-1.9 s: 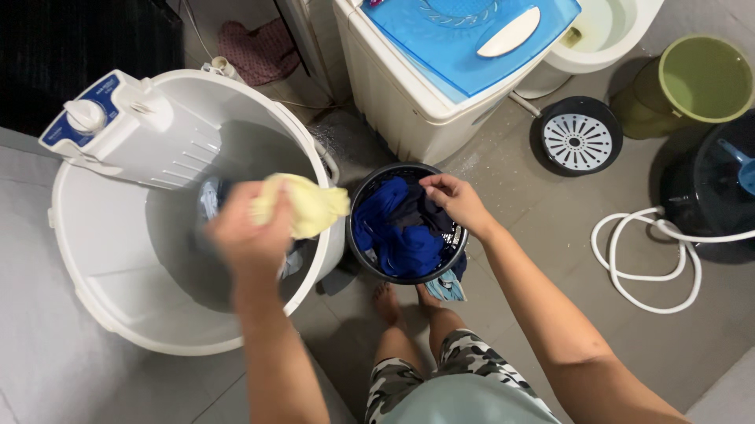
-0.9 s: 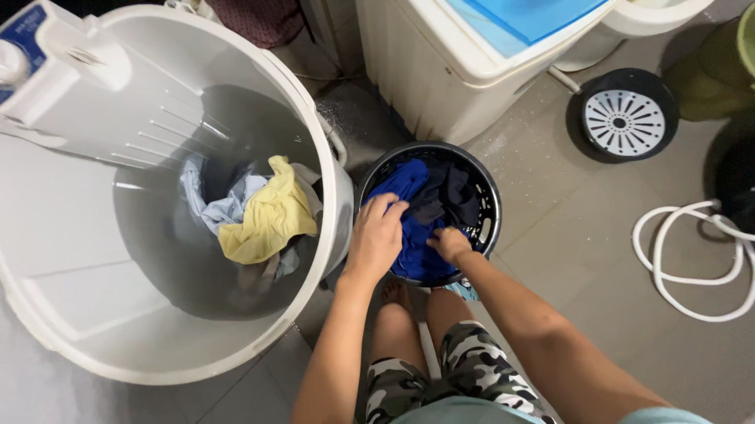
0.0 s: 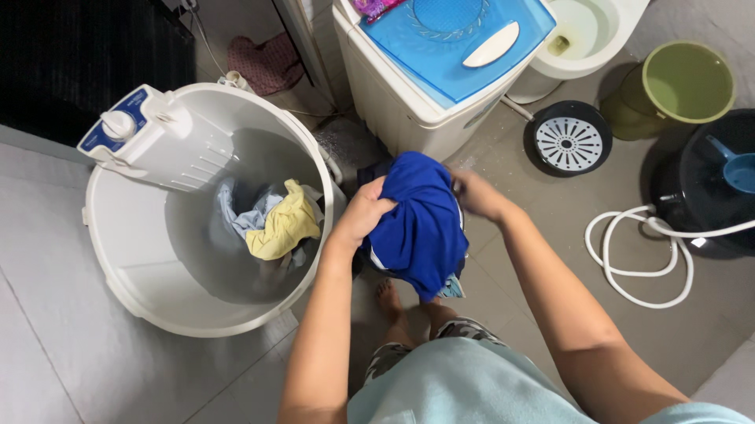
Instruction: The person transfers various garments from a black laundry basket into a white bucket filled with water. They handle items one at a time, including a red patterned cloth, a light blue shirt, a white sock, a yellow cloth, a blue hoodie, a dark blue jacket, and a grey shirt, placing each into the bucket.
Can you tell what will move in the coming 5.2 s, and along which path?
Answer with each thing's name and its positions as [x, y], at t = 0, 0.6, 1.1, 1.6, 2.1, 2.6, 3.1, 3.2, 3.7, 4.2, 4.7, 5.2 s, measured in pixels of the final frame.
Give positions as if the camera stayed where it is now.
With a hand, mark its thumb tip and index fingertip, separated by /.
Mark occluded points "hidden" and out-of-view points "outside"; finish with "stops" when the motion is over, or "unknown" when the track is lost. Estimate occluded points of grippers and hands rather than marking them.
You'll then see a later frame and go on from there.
royal blue garment with white trim: [420, 224] [419, 182] [396, 162] [379, 192] [393, 192] [379, 193] [381, 168] [376, 169] [377, 181] [342, 115] [267, 160] [244, 201]
left hand: [398, 204]/[409, 184] [354, 177]/[347, 155] [397, 192]/[384, 177] [347, 122]/[367, 134] [391, 176]/[352, 156] [382, 175]/[333, 121] [294, 174]/[277, 162] [290, 171]/[277, 160] [301, 159]/[298, 146] [375, 207]/[349, 165] [165, 168]/[163, 131] [154, 184]/[149, 159]
right hand: [443, 194]/[430, 183] [454, 153]/[440, 149] [429, 117]/[413, 120] [394, 198]/[383, 158] [392, 124]/[393, 138] [376, 158]/[373, 128] [457, 71]/[448, 59] [464, 67]/[458, 60] [404, 136]/[402, 60] [322, 76]/[310, 46] [325, 122]/[312, 115] [272, 184]/[271, 178]

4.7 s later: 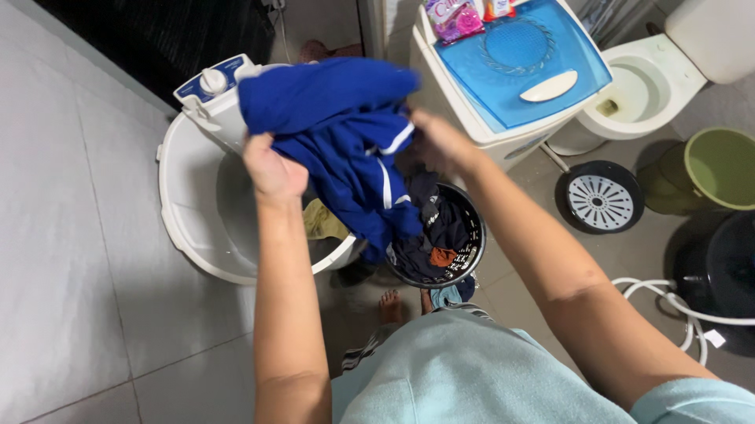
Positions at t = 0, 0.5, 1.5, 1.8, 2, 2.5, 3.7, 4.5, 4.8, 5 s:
royal blue garment with white trim: [342, 141] [301, 177] [252, 132] [262, 157] [283, 179] [301, 190] [322, 190] stops
large dark navy garment: [425, 230] [425, 230] [425, 230] [425, 230] [425, 230] [425, 230] [417, 205] [426, 212] [433, 194] [439, 197]
left hand: [274, 124]/[280, 94] [245, 142]/[245, 120] [181, 126]/[171, 92] [200, 145]/[189, 113] [228, 173]/[225, 147] [273, 185]/[264, 172] [402, 202]/[402, 187] [418, 222]/[407, 196] [428, 222]/[411, 189] [435, 215]/[432, 203]
right hand: [404, 117]/[387, 111] [336, 166]/[335, 161] [362, 183]/[358, 153] [356, 201]/[356, 194] [319, 170]/[328, 164] [302, 176]/[296, 161] [428, 215]/[429, 199] [422, 205]/[434, 212] [446, 194]/[462, 205] [468, 178]/[467, 184]

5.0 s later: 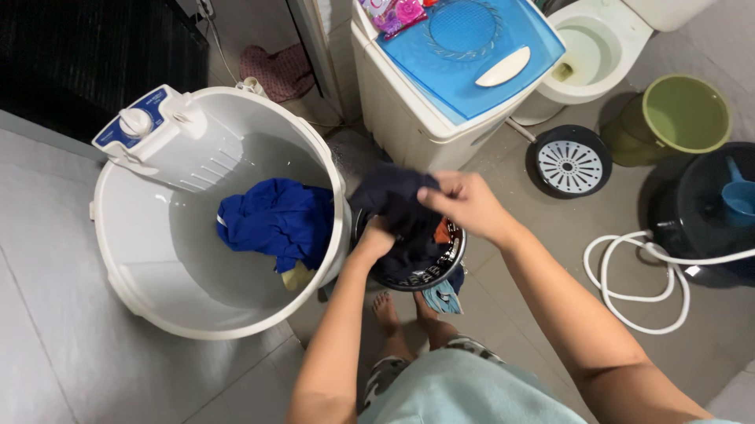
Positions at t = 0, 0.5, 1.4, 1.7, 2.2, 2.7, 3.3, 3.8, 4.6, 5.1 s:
large dark navy garment: [401, 214] [415, 239] [408, 223] [401, 248] [402, 236] [399, 231] [373, 209] [344, 206] [241, 208] [196, 188]
left hand: [403, 226]/[399, 213] [410, 179]/[411, 176] [381, 203]/[383, 183] [397, 193]/[406, 157] [337, 156]/[342, 168] [334, 140]/[339, 138] [289, 160]/[272, 120] [253, 135]/[265, 125] [200, 179]/[109, 122] [101, 95]/[58, 100]
right hand: [426, 195]/[426, 200] [424, 238]/[416, 228] [430, 175]/[447, 178] [441, 186]/[432, 144] [411, 184]/[395, 167] [452, 216]/[438, 156] [432, 120]/[430, 102] [330, 145]/[316, 121] [272, 106]/[253, 79] [279, 273]/[302, 189]

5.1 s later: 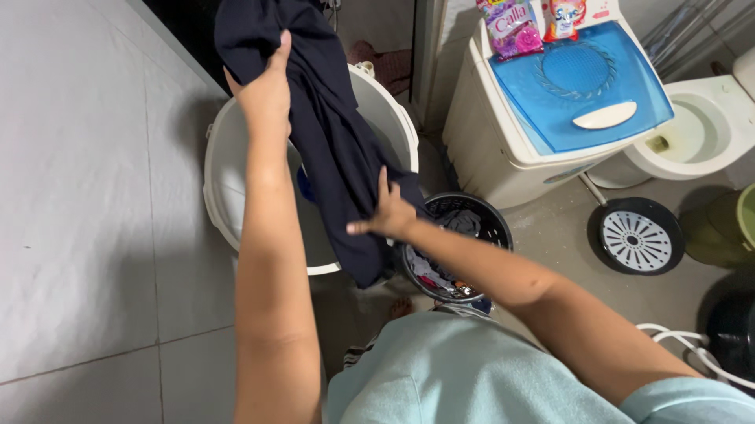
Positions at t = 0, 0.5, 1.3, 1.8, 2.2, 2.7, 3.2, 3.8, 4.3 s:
large dark navy garment: [324, 135] [351, 195] [326, 189] [331, 199] stops
dark underwear with lettered waistband: hidden hidden hidden hidden hidden [456, 220] [443, 230] [467, 228] [482, 203]
left hand: [285, 40]/[245, 36] [285, 167]/[286, 155] [305, 199]/[297, 191] [400, 191]/[397, 176] [440, 214]/[444, 194] [422, 229]/[424, 215] [427, 241]/[427, 220] [454, 221]/[451, 213] [451, 198]/[451, 179]
right hand: [352, 235]/[390, 168] [344, 148]/[350, 131] [355, 176]/[346, 145] [424, 186]/[418, 176] [472, 230]/[467, 222] [452, 233]/[449, 224] [439, 230]/[441, 229] [488, 228]/[492, 225] [522, 198]/[530, 199]

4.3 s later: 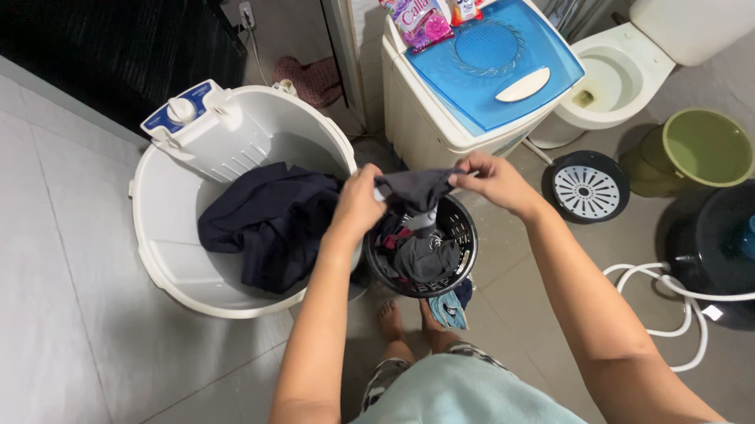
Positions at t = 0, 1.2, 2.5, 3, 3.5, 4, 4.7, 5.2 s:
dark underwear with lettered waistband: [415, 196] [384, 179] [302, 182] [275, 194] [294, 208] stops
grey garment with white print: [427, 259] [427, 259] [427, 259] [427, 259] [427, 259] [427, 259] [413, 254] [423, 220]
left hand: [385, 196]/[380, 177] [306, 175]/[308, 168] [195, 211]/[208, 194] [205, 195]/[191, 186] [363, 218]/[363, 206] [392, 240]/[393, 229] [391, 247]/[394, 236] [414, 232]/[405, 217]
right hand: [455, 180]/[463, 179] [435, 176]/[445, 164] [389, 140]/[393, 133] [332, 153]/[328, 145] [406, 205]/[402, 203] [423, 254]/[417, 243] [413, 245]/[414, 243] [437, 193]/[435, 187]

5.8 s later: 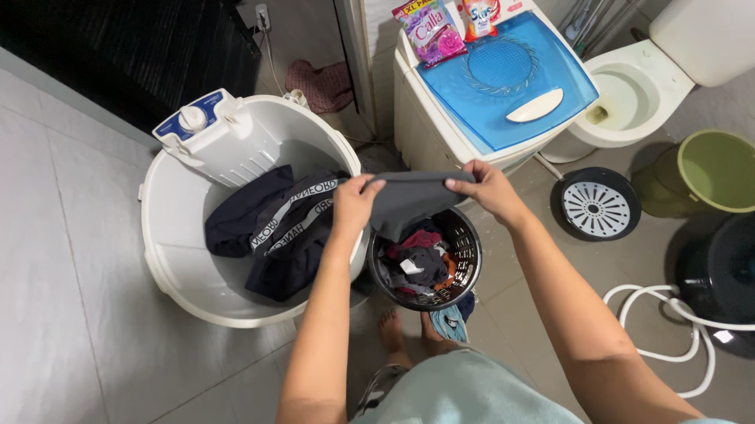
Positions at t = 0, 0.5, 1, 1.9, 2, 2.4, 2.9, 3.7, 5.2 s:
grey garment with white print: [413, 198] [392, 199] [389, 189] [297, 207] [298, 207] [282, 220] [281, 240] stops
charcoal garment with white tag: [418, 267] [418, 267] [418, 267] [418, 267] [418, 267] [418, 267] [418, 267] [415, 263] [408, 234]
left hand: [380, 183]/[375, 180] [371, 158]/[385, 144] [390, 221]/[379, 210] [250, 177]/[251, 190] [230, 186]/[237, 199] [218, 205]/[212, 216] [342, 223]/[337, 215] [391, 246]/[389, 227] [391, 219]/[387, 197]
right hand: [450, 181]/[458, 179] [430, 159]/[422, 153] [382, 152]/[380, 146] [335, 217]/[336, 205] [340, 202]/[346, 200] [330, 200]/[324, 188] [402, 219]/[400, 214] [417, 260]/[414, 242] [448, 212]/[444, 205]

